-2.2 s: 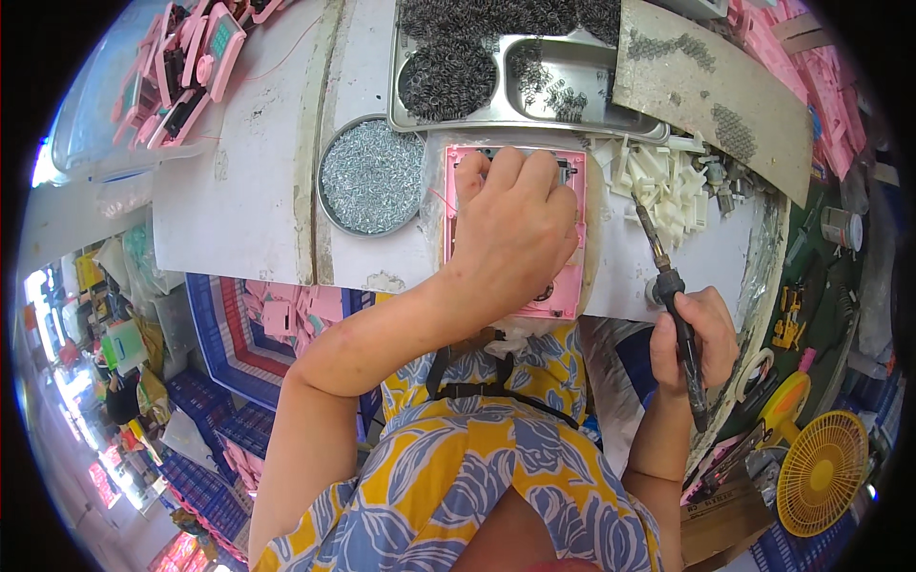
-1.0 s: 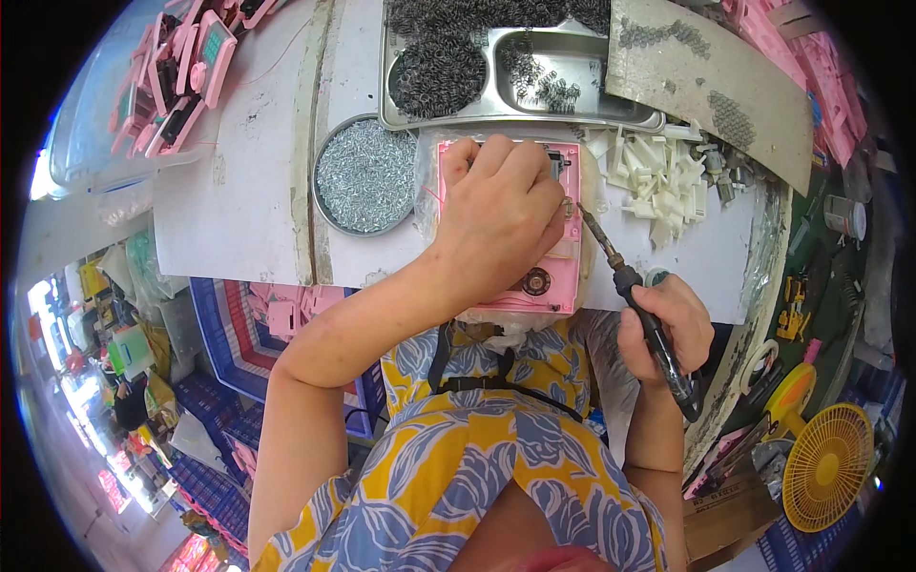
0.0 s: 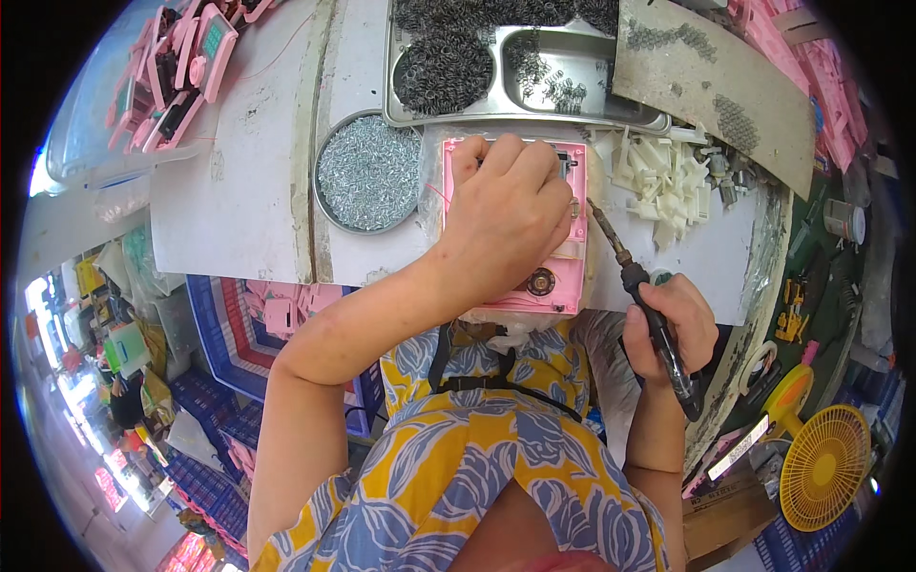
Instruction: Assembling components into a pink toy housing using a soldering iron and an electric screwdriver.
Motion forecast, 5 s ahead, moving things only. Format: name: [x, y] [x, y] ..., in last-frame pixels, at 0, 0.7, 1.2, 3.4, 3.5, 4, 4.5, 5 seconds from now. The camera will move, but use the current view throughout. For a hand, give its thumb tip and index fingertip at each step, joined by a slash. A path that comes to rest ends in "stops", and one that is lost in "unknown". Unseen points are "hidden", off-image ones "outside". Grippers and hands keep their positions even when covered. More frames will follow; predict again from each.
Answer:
black soldering iron: [647, 300] [658, 297] [660, 295] [611, 196] [614, 199] [644, 254] [622, 277] [612, 269]
thin red wire: hidden hidden hidden [533, 198] [531, 194] [526, 185] stops
left hand: [557, 210]/[556, 205] [556, 211]/[554, 206] [558, 211]/[556, 206] [519, 210]/[517, 205] [514, 207]/[512, 202] [520, 197]/[505, 188] [512, 198]/[500, 191] [512, 196]/[498, 189]
right hand: [633, 301]/[647, 285] [644, 301]/[659, 283] [647, 297]/[661, 281] [557, 202]/[587, 148] [562, 205]/[592, 151] [610, 265]/[640, 240] [609, 282]/[620, 256] [599, 275]/[609, 248]

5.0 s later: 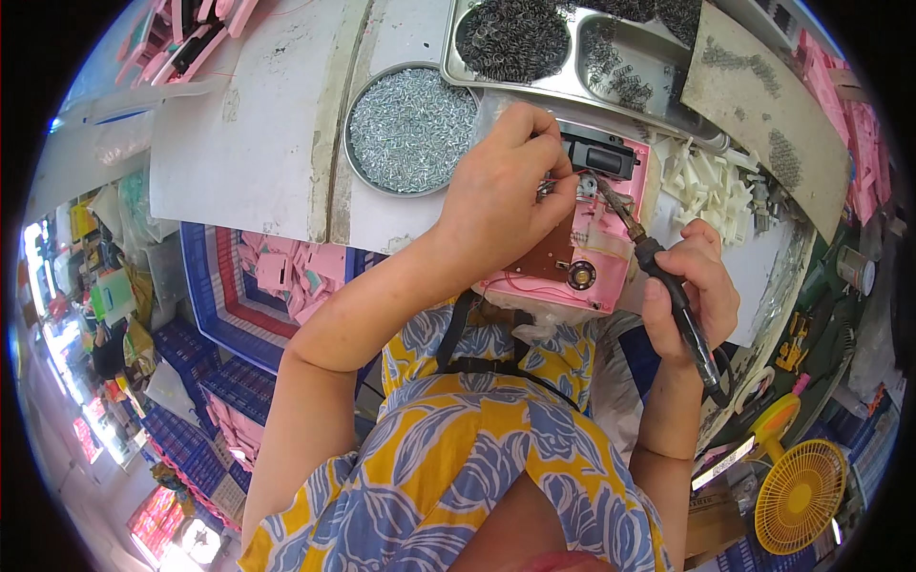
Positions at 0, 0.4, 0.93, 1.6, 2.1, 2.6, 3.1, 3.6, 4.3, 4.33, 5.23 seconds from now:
black soldering iron: [661, 277] [663, 281] [670, 281] [666, 278] [661, 268] [663, 267] [667, 262] [688, 291] [719, 303] [719, 306] [704, 337]
left hand: [566, 182]/[554, 172] [567, 183]/[556, 173] [568, 182]/[557, 172] [569, 180]/[560, 170] [566, 176]/[560, 168] [567, 175]/[560, 166] [568, 173]/[560, 166] [569, 175]/[558, 168] [579, 241]/[583, 218] [582, 261]/[589, 237] [579, 264]/[586, 258]
right hand: [646, 280]/[663, 256] [647, 284]/[664, 259] [659, 283]/[672, 261] [655, 280]/[666, 258] [649, 270]/[658, 249] [648, 269]/[660, 245] [651, 264]/[662, 243] [675, 293]/[690, 271] [709, 312]/[728, 293] [712, 315]/[731, 296] [695, 347]/[713, 328]

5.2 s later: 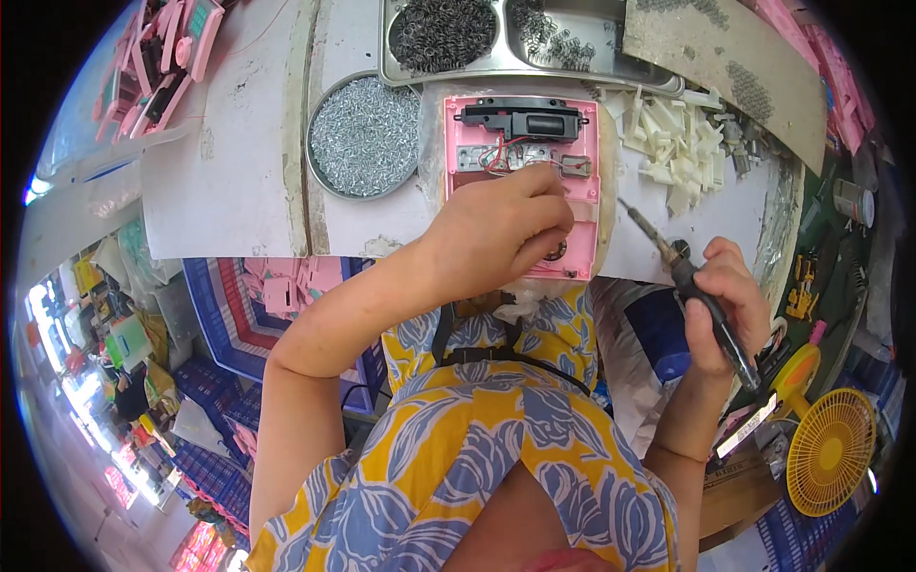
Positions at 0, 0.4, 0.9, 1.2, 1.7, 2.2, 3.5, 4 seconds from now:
black soldering iron: [693, 290] [652, 312] [650, 310] [650, 309] [654, 310] [689, 322] [654, 317] [650, 312]
left hand: [550, 236]/[555, 229] [554, 238]/[554, 228] [544, 245]/[550, 234] [529, 252]/[552, 236] [547, 251]/[563, 238] [547, 238]/[558, 225] [542, 244]/[561, 223] [542, 245]/[560, 222]
right hand: [685, 303]/[700, 279] [645, 324]/[653, 301] [642, 321]/[652, 299] [640, 319]/[648, 297] [642, 322]/[652, 297] [679, 338]/[693, 314] [644, 327]/[652, 306] [640, 321]/[646, 302]

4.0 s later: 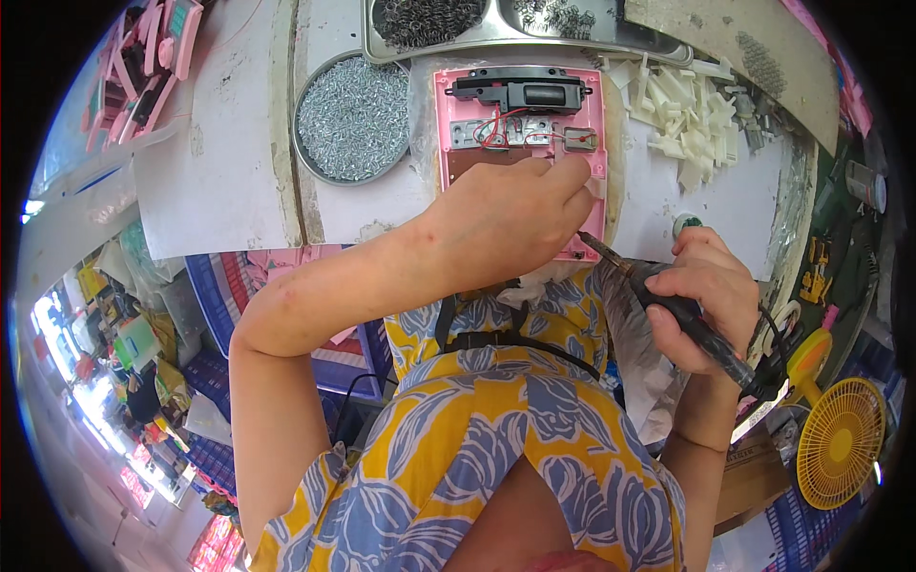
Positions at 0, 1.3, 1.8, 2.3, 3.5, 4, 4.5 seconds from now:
left hand: [545, 224]/[564, 200] [542, 212]/[555, 192] [551, 204]/[565, 186] [555, 169]/[581, 148] [492, 222]/[543, 153] [488, 239]/[553, 171] [547, 230]/[596, 142]
right hand: [652, 306]/[659, 286] [874, 297]/[870, 298] [616, 270]/[611, 238] [593, 225]/[610, 193] [745, 33]/[744, 36] unknown

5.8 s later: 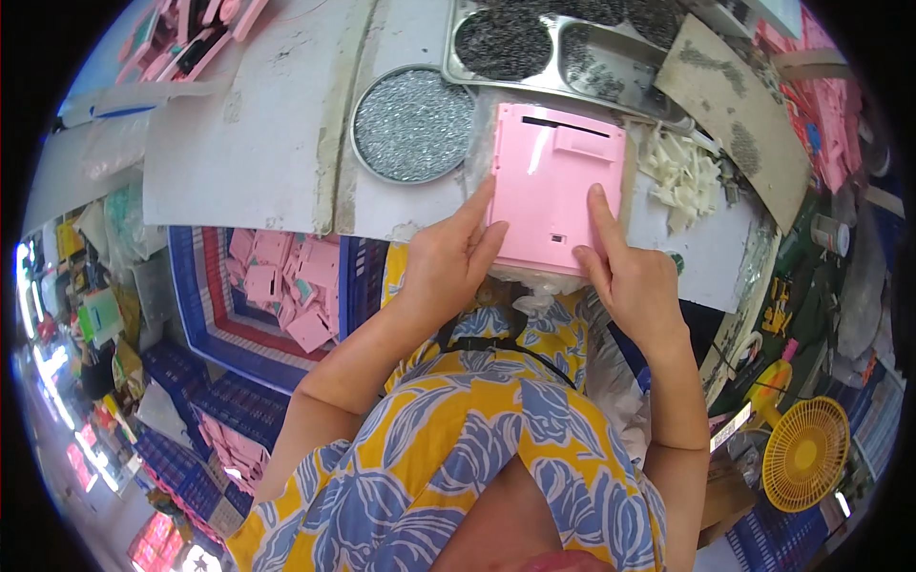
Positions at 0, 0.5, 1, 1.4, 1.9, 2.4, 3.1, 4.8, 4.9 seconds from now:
grey electric screwdriver: hidden hidden outside [786, 291] [781, 356] [767, 349] [749, 342] [786, 250] [785, 256]
left hand: [500, 232]/[489, 180] [427, 136]/[420, 124] [427, 103]/[407, 105] [552, 260]/[557, 246] [568, 281]/[580, 266] [566, 279]/[575, 270] [584, 260]/[570, 254] [490, 174]/[477, 169] [530, 197]/[518, 190]
right hand: [578, 253]/[597, 188] [786, 70]/[799, 46] unknown

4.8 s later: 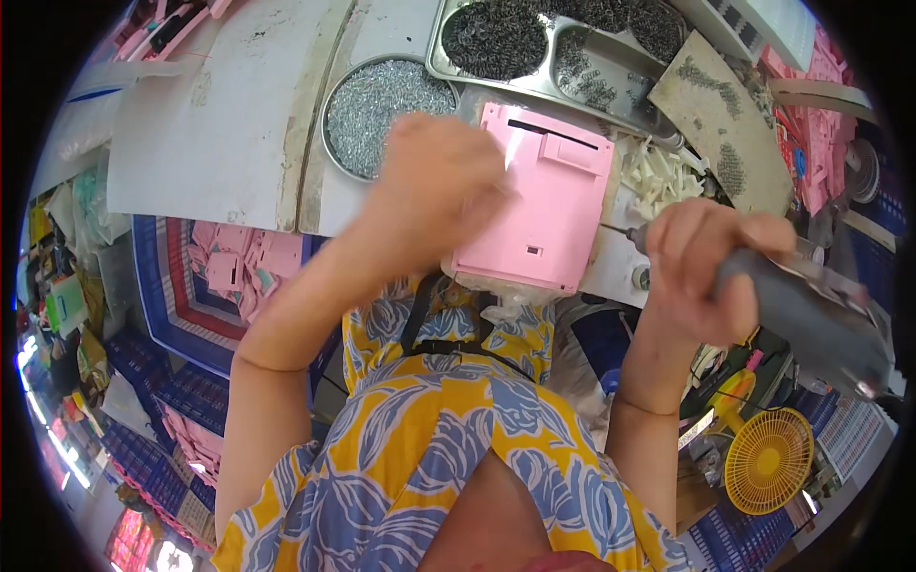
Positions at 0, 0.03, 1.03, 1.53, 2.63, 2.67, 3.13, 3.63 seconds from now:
grey electric screwdriver: [773, 297] [772, 305] [747, 168] [735, 243] [670, 82] [663, 104] [632, 168] [605, 168]
left hand: [465, 178]/[451, 172] [505, 206]/[494, 198] [383, 110]/[370, 112] [511, 211]/[513, 203] [459, 163]/[437, 156] [471, 177]/[449, 170] [474, 196]/[465, 181] [412, 123]/[402, 125]
right hand: [721, 286]/[730, 226] [732, 310]/[745, 244] [669, 121]/[684, 98] [687, 262]/[671, 155] [595, 96]/[553, 22] [597, 122]/[552, 42] [527, 193]/[535, 108] [452, 157]/[490, 139]

